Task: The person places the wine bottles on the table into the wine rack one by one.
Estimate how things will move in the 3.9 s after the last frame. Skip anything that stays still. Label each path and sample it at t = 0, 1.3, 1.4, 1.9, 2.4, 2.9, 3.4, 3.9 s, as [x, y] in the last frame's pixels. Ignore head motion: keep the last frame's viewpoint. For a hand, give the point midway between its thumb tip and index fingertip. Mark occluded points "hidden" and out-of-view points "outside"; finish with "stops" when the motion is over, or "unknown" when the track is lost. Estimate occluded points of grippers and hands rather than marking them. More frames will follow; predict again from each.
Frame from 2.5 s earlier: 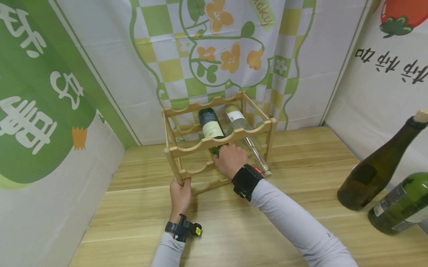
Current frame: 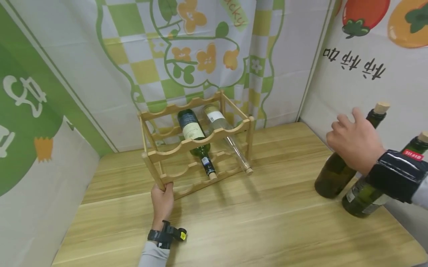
dark olive tapered wine bottle: [345, 161] [346, 159] [345, 160] [340, 164] [325, 172] [298, 185] [269, 198] [253, 208]
right hand: [333, 144] [350, 136] [351, 136] [344, 137] [338, 150] [327, 165] [306, 185] [288, 200]

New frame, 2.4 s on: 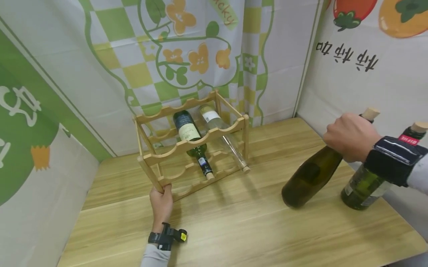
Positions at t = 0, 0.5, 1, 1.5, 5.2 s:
dark olive tapered wine bottle: [320, 167] [294, 181] [266, 195] [251, 206] [199, 214]
right hand: [333, 144] [322, 159] [303, 180] [286, 197] outside

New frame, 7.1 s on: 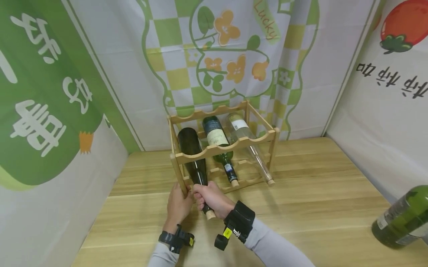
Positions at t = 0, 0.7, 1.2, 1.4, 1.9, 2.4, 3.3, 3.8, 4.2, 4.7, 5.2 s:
dark olive tapered wine bottle: [195, 162] [196, 159] [195, 156] [195, 156] [195, 156] stops
green wine bottle with gray and white labels: [407, 216] [407, 216] [407, 216] [407, 216] [407, 216] [407, 216] [407, 216] [407, 216] [407, 216] [407, 216] [419, 213]
right hand: [188, 191] [187, 186] [185, 184] [185, 184] [187, 189] [189, 185] [203, 213] [255, 241] [324, 205] [410, 192] outside

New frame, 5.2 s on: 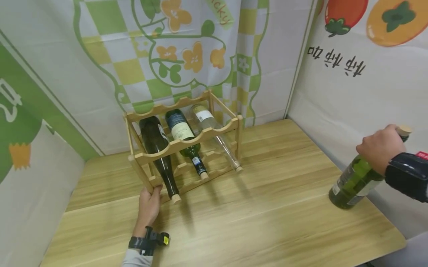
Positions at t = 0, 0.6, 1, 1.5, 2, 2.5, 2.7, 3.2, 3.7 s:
green wine bottle with gray and white labels: [360, 178] [361, 178] [342, 177] [303, 186] [265, 202] [249, 210] [246, 212] [244, 214] [243, 217]
left hand: [157, 184] [157, 184] [157, 184] [157, 183] [157, 184] [144, 199] [151, 205] [220, 217] [221, 214]
right hand: [371, 160] [376, 149] [365, 156] [335, 175] [304, 196] [284, 204] [282, 205] [279, 210] [273, 221]

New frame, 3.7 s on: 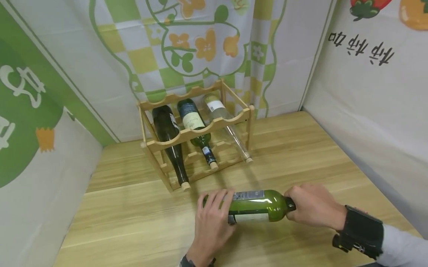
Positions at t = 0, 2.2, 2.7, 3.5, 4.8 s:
green wine bottle with gray and white labels: [251, 207] hidden [244, 152] [240, 99] [219, 92]
left hand: [229, 203] [154, 185] [167, 173] stops

